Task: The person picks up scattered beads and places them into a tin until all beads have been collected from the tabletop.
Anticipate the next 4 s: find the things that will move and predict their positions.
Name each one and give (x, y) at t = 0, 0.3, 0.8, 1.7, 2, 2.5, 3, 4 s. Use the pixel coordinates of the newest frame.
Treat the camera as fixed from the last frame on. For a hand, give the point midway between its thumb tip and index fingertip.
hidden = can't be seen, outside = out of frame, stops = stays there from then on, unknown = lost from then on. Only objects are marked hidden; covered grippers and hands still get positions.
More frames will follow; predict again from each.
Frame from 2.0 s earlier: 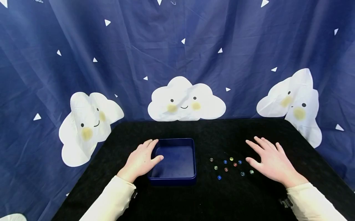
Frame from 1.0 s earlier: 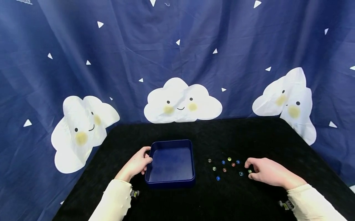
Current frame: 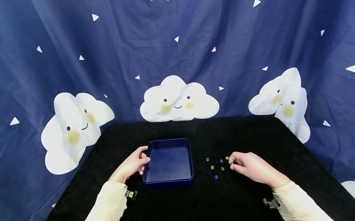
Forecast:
pale green glass marble: (232, 165) (221, 161) (203, 158) (188, 170) (175, 155) stops
right hand: (231, 167) (220, 163) (201, 161) (188, 163) (195, 162) (213, 158) (226, 154) (234, 164)

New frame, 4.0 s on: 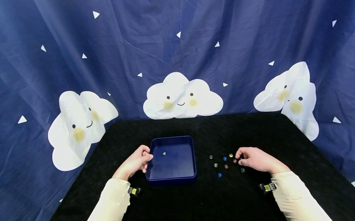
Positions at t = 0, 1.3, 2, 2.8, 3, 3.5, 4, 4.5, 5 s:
blue glass marble: (240, 159) (229, 154) (206, 161) (172, 153) stops
right hand: (238, 162) (228, 155) (205, 162) (194, 162) (198, 162) (216, 158) (226, 157) (233, 161) (235, 163)

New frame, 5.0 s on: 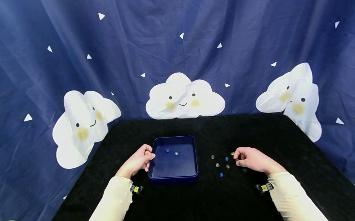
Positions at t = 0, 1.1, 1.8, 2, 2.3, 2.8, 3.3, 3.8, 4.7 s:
red glass marble: (237, 160) (231, 151) (206, 148) (199, 149) (192, 153) (171, 153) stops
right hand: (237, 163) (229, 153) (202, 151) (196, 152) (190, 155) (188, 155) (201, 154) (216, 153) (226, 155)

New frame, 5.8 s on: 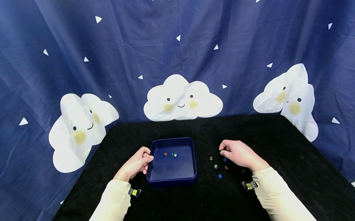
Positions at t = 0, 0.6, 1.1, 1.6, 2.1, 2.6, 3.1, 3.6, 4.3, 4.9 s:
yellow glass marble: (222, 150) (209, 154) (198, 163) (166, 152) stops
blue glass marble: (220, 176) (220, 176) (220, 176) (220, 176) (220, 176) (220, 176) (220, 175) (220, 175) (203, 165) (195, 163)
right hand: (221, 153) (207, 155) (195, 165) (192, 168) (197, 164) (209, 168) (215, 177) (221, 177) (203, 167) (194, 165)

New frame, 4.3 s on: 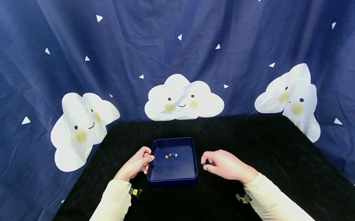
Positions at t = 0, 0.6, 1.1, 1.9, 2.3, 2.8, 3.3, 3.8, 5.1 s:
blue glass marble: (204, 165) (195, 164) (193, 171) (164, 151) stops
red glass marble: hidden hidden hidden hidden hidden hidden hidden (224, 157) (197, 165)
right hand: (203, 167) (194, 165) (192, 165) (213, 162) (216, 166) (221, 168) (234, 167) (223, 159) (193, 165)

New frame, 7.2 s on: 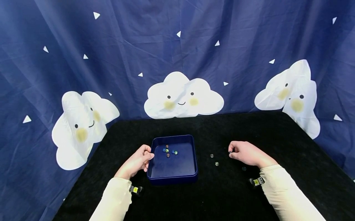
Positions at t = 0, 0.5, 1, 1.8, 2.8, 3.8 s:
blue glass marble: (230, 153) (223, 151) (208, 158) (201, 173) stops
right hand: (230, 155) (223, 155) (208, 161) (200, 169) (201, 176) (199, 160)

